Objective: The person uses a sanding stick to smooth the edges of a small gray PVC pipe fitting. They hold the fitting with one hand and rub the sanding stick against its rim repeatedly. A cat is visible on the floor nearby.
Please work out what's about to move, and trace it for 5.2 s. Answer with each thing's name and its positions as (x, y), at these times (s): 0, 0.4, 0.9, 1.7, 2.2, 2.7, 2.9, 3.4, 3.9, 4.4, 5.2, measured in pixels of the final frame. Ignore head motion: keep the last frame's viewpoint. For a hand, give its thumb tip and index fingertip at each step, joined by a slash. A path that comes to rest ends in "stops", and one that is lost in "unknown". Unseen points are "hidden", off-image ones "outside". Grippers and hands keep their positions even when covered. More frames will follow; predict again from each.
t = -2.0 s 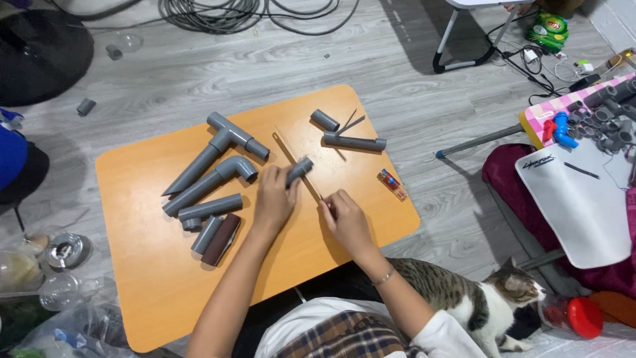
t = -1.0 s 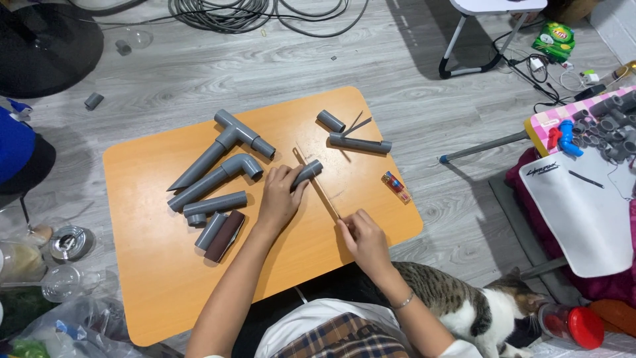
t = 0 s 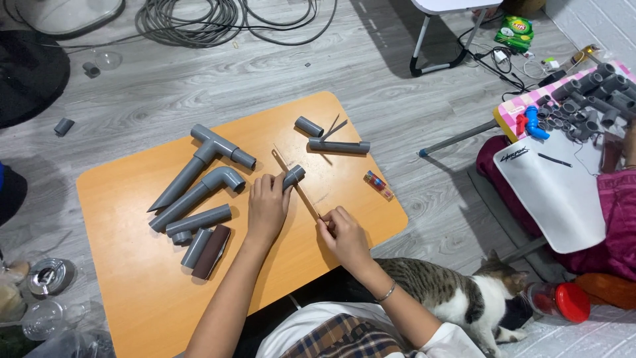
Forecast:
short gray PVC pipe piece: (292, 178) (291, 176) (289, 175) (298, 183) (295, 178) (298, 180) (295, 178) (302, 183) (298, 179) (288, 175) (311, 189)
hacksaw blade with black handle: (301, 190) (297, 184) (297, 183) (295, 175) (309, 191) (298, 176) (310, 191) (293, 171) (312, 192) (301, 189) (300, 168)
left hand: (290, 188)/(283, 176) (290, 190)/(283, 176) (291, 187)/(282, 176) (299, 193)/(291, 181) (293, 189)/(287, 178) (297, 190)/(290, 178) (294, 188)/(287, 176) (301, 194)/(295, 182) (299, 189)/(291, 177) (287, 185)/(280, 174) (310, 199)/(303, 188)
right hand: (320, 222)/(324, 223) (318, 215)/(323, 218) (323, 208)/(328, 209) (319, 204)/(323, 205) (333, 220)/(338, 225) (319, 206)/(324, 208) (332, 222)/(337, 226) (313, 198)/(319, 200) (334, 224)/(339, 228) (322, 220)/(328, 224) (317, 198)/(323, 199)

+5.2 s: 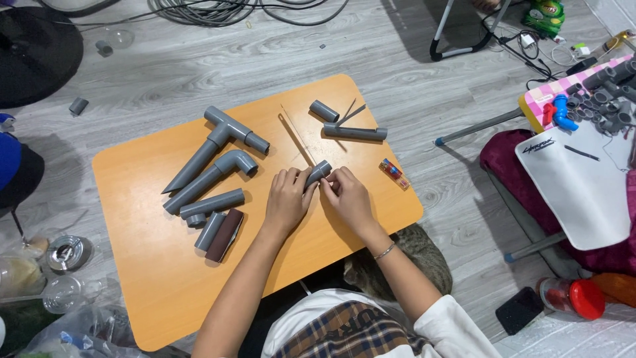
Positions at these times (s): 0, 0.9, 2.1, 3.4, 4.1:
short gray PVC pipe piece: (317, 174) (311, 168) (294, 175) (296, 175) (290, 170)
hacksaw blade with black handle: (307, 152) (305, 152) (270, 156) (284, 164) (291, 172)
left hand: (316, 184)/(310, 172) (311, 178)/(302, 166) (298, 189)/(289, 172) (300, 187)/(291, 175) (298, 182)/(289, 170)
right hand: (323, 183)/(329, 184) (325, 199)/(336, 181) (307, 191)/(310, 188) (315, 204)/(319, 204) (319, 209)/(325, 212)

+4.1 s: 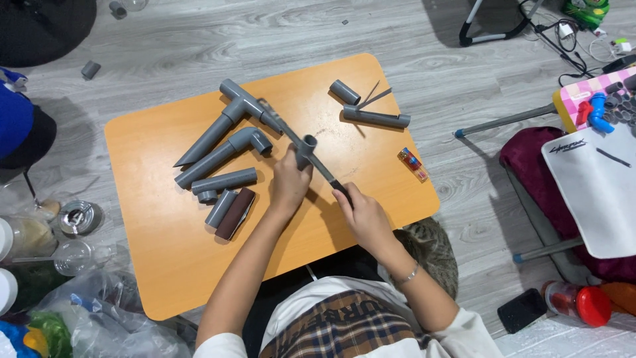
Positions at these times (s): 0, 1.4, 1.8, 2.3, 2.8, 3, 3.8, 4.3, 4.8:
short gray PVC pipe piece: (305, 150) (321, 159) (323, 160) (311, 148) (318, 152) (308, 144) (299, 145) (303, 148) (316, 158)
hacksaw blade with black handle: (307, 152) (314, 144) (317, 137) (303, 138) (309, 131) (311, 150) (292, 138) (298, 142) (293, 133)
left hand: (313, 164)/(304, 149) (316, 169)/(311, 157) (316, 168)/(311, 160) (308, 161)/(301, 149) (314, 165)/(307, 152) (307, 161)/(298, 144) (302, 156)/(295, 144) (308, 162)/(302, 149) (318, 171)/(313, 166)
right hand: (334, 194)/(339, 197) (337, 197)/(343, 201) (333, 196)/(341, 201) (329, 190)/(335, 194) (327, 182)/(336, 190) (332, 200)/(340, 209) (321, 182)/(329, 188) (332, 184)/(332, 187) (323, 177)/(325, 179)

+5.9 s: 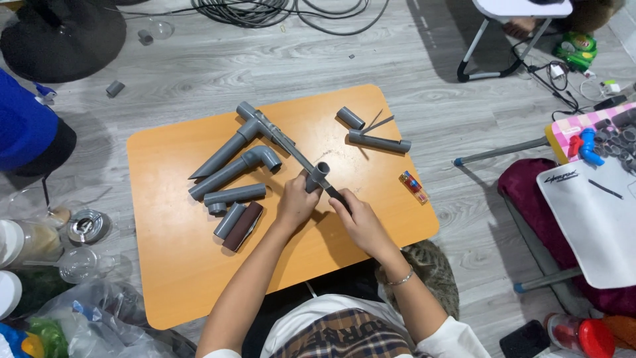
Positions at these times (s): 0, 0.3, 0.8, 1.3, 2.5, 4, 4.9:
short gray PVC pipe piece: (316, 176) (320, 177) (321, 179) (319, 179) (312, 177) (309, 171) (307, 166)
hacksaw blade with black handle: (303, 161) (310, 162) (314, 162) (316, 163) (308, 171) (305, 162) (317, 176)
left hand: (318, 190)/(314, 184) (320, 189)/(316, 183) (321, 189)/(316, 181) (316, 189)/(312, 184) (312, 185)/(306, 184) (311, 179)/(307, 176) (311, 180)/(307, 168)
right hand: (332, 200)/(331, 202) (336, 206)/(335, 209) (338, 205)/(337, 209) (338, 204)/(343, 192) (360, 197)/(347, 197) (336, 205)/(335, 193) (343, 221)/(344, 219)

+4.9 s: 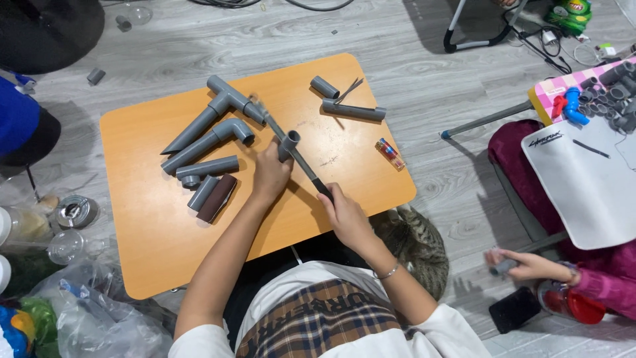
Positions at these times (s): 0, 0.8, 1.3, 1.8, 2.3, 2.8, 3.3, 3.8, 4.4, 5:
short gray PVC pipe piece: (288, 145) (287, 141) (299, 143) (296, 144) (296, 144) (302, 146) (300, 145) (301, 142) (301, 145) (310, 149)
hacksaw blade with black handle: (293, 151) (286, 142) (304, 145) (303, 148) (307, 154) (311, 152) (308, 154) (303, 140) (310, 157) (313, 147)
left hand: (292, 159)/(288, 147) (291, 153)/(283, 142) (301, 152)/(292, 141) (298, 150)/(290, 140) (298, 151)/(292, 141) (304, 152)/(296, 142) (301, 152)/(293, 142) (301, 152)/(292, 139) (301, 154)/(292, 141) (310, 159)/(303, 147)
right hand: (320, 195)/(323, 194) (319, 184)/(327, 186) (325, 186)/(332, 190) (320, 191)/(326, 193) (328, 194)/(334, 198) (328, 192)/(334, 198) (330, 195)/(335, 201) (323, 180)/(328, 179) (330, 194)/(337, 199) (327, 186)/(333, 192)

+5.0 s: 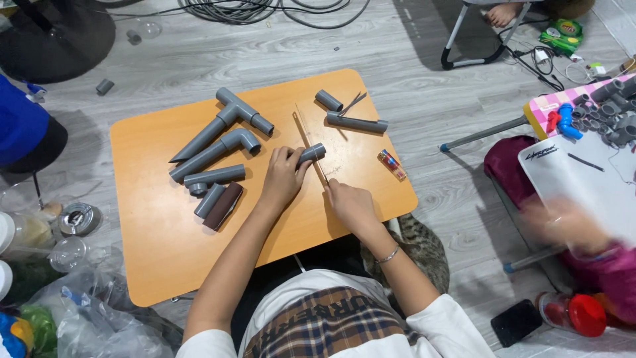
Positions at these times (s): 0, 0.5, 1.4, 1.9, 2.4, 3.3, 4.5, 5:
short gray PVC pipe piece: (310, 154) (307, 154) (299, 152) (300, 155) (294, 153) (306, 158) (293, 151) (302, 162)
hacksaw blade with black handle: (314, 151) (307, 145) (309, 161) (306, 155) (307, 165) (306, 148) (309, 164) (313, 168)
left hand: (311, 163)/(303, 151) (307, 163)/(302, 150) (301, 161)/(293, 149) (302, 163)/(296, 152) (297, 160)/(290, 151) (307, 167)/(302, 156) (296, 157)/(289, 147) (305, 170)/(300, 159)
right hand: (327, 189)/(333, 195) (323, 181)/(328, 186) (325, 200)/(332, 204) (323, 188)/(331, 195) (323, 200)/(331, 209) (319, 180)/(327, 188) (325, 198)/(337, 201) (325, 206)/(330, 209)

